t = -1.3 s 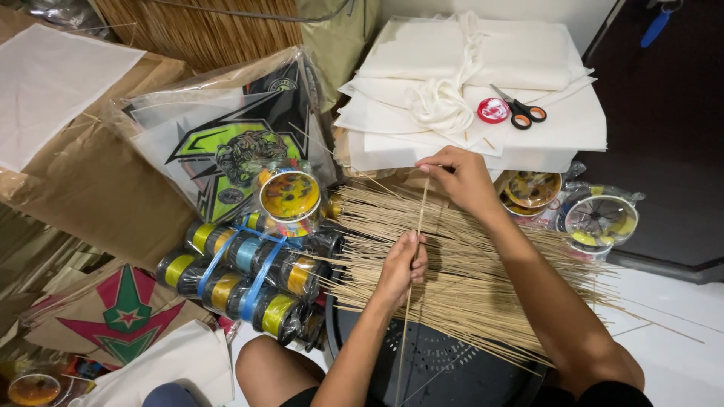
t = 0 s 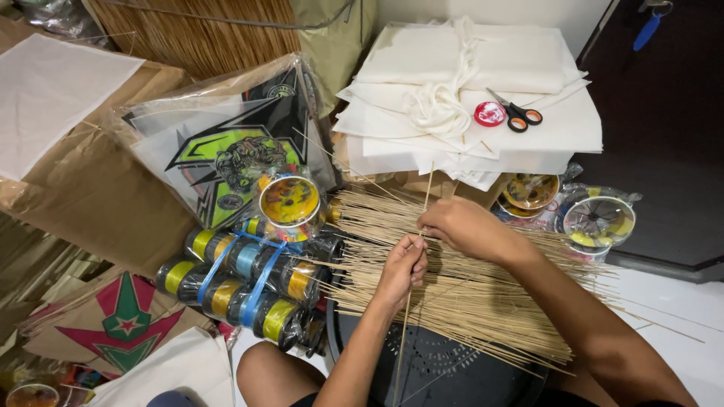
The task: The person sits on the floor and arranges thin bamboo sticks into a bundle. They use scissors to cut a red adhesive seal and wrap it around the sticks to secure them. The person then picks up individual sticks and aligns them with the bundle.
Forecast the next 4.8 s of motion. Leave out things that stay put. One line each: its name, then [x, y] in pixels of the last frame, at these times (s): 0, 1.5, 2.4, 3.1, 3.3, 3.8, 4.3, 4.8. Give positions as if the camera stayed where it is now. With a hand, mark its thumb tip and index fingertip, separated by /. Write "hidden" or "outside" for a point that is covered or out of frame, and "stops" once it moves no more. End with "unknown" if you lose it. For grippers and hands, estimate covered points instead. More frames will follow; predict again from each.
crossed bamboo kite frame with string: [417, 246] [389, 252] [414, 256] [418, 255] [414, 253] [416, 248] [417, 248] [419, 256]
left hand: [419, 240]/[425, 245] [385, 226]/[391, 224] [413, 240]/[418, 239] [416, 239]/[424, 239] [415, 242]/[425, 237] stops
right hand: [424, 233]/[430, 232] [423, 214]/[422, 213] [413, 222]/[417, 217] stops

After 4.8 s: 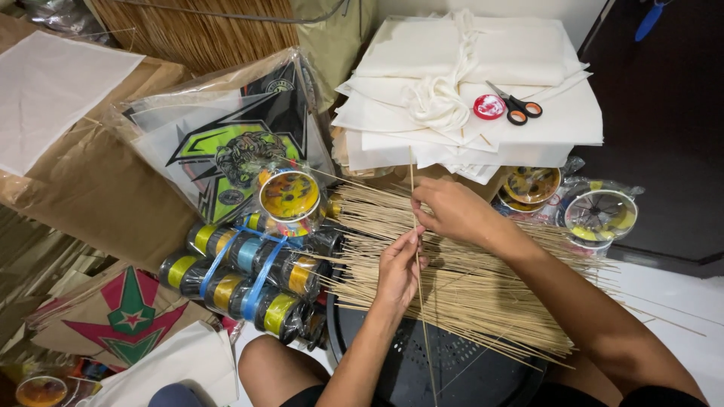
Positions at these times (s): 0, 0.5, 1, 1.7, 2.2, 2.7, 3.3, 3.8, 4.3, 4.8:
crossed bamboo kite frame with string: [417, 249] [418, 248] [418, 248] [430, 259] [432, 270] [384, 257] [352, 245] [352, 241] [352, 240] [358, 241]
left hand: [416, 238]/[422, 227] [417, 238]/[423, 228] [415, 240]/[421, 230] [431, 250]/[433, 244] [434, 262]/[436, 259] [381, 248]/[386, 238] [349, 236]/[352, 226] [348, 230]/[352, 220] [349, 231]/[353, 221] [355, 229]/[360, 219]
right hand: [416, 215]/[421, 211] [415, 216]/[421, 210] [410, 218]/[414, 211] [405, 231]/[409, 227] [406, 237]/[409, 234] [468, 214]/[465, 206] [490, 203]/[488, 198] [501, 198]/[499, 190] [505, 190]/[500, 184] [505, 190]/[501, 184]

